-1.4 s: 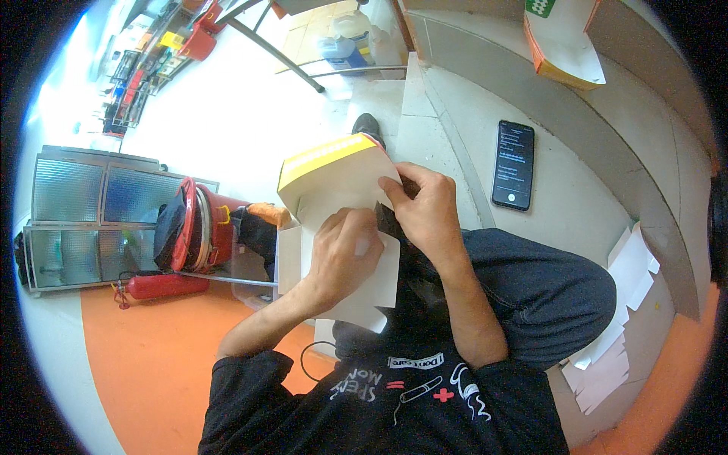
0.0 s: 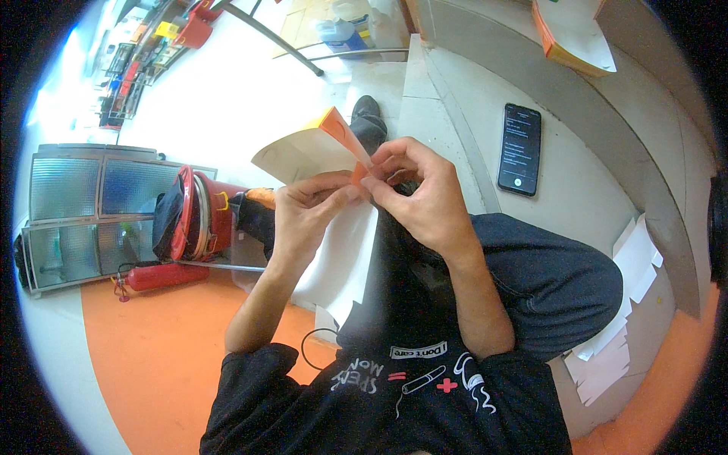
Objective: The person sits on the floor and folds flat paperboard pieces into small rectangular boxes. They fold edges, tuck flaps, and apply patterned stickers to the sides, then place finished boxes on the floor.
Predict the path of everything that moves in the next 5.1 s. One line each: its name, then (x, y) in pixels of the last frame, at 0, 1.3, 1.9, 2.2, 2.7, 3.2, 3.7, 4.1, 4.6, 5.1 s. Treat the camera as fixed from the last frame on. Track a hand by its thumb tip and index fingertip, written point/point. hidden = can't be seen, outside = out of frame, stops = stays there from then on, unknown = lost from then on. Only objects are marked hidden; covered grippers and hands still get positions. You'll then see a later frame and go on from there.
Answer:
orange, green and white paperboard box blank: (336, 193) (335, 185) (334, 165) (329, 166) (338, 179) (332, 175) (328, 170) (336, 195) (355, 225) (376, 216)
left hand: (353, 190)/(355, 179) (356, 195)/(357, 178) (349, 179)/(346, 172) (346, 175)/(343, 160) (360, 192)/(362, 181) (348, 192)/(355, 179) (342, 198)/(355, 181) (332, 199)/(345, 202) (349, 210)/(346, 206) (300, 241)/(285, 243)
right hand: (369, 180)/(375, 160) (370, 185)/(379, 176) (367, 182)/(374, 172) (359, 191)/(367, 178) (373, 173)/(385, 165) (371, 185)/(381, 176) (366, 197)/(374, 183) (370, 181)/(379, 173) (380, 174)/(390, 169) (410, 158)/(419, 151)

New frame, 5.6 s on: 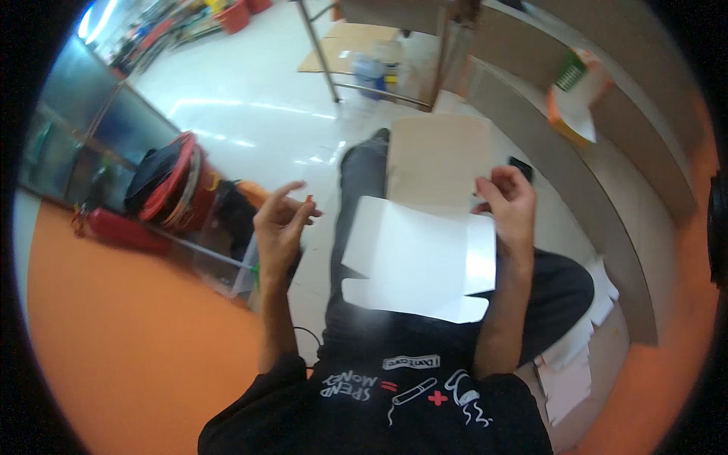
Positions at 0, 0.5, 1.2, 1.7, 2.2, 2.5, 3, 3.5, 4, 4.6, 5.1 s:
orange, green and white paperboard box blank: (430, 216) (420, 231) (439, 210) (438, 194) (433, 189) (434, 186) (449, 189) (450, 186) (445, 172) (446, 181) (442, 185)
left hand: (310, 203)/(306, 189) (387, 162)/(387, 145) (429, 122)/(420, 105) (461, 190)/(467, 187) (471, 191)/(469, 188) (470, 189)/(474, 187) (474, 189)/(476, 186) (472, 184)/(474, 173) (457, 161)/(456, 154) (464, 158)/(457, 153) (467, 144)/(467, 154)
right hand: (478, 180)/(484, 175) (460, 191)/(465, 185) (481, 190)/(484, 187) (475, 193)/(479, 187) (475, 197)/(476, 195) (482, 196)/(480, 192) (484, 196)/(486, 193) (479, 194)/(478, 186) (489, 184)/(486, 171) (480, 184)/(488, 161) (476, 174)/(465, 173)

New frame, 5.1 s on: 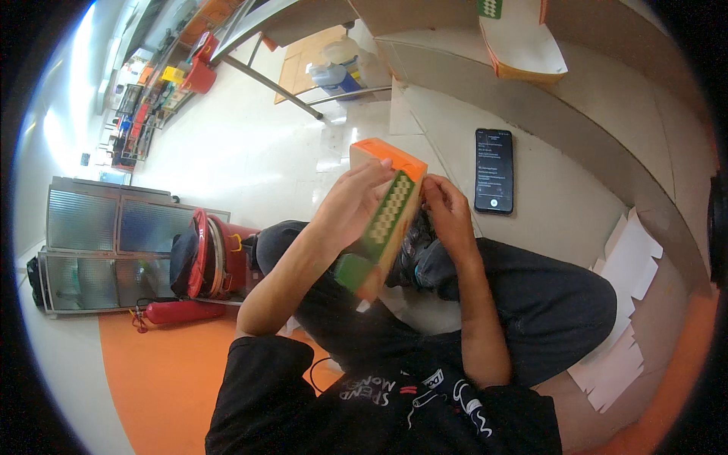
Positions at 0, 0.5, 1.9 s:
orange, green and white paperboard box blank: (384, 216) (444, 205) (423, 222)
left hand: (386, 163)/(398, 170) (421, 234)/(425, 200) (389, 189)/(382, 177)
right hand: (424, 182)/(419, 179) (454, 202)/(445, 196) (458, 201)/(433, 187)

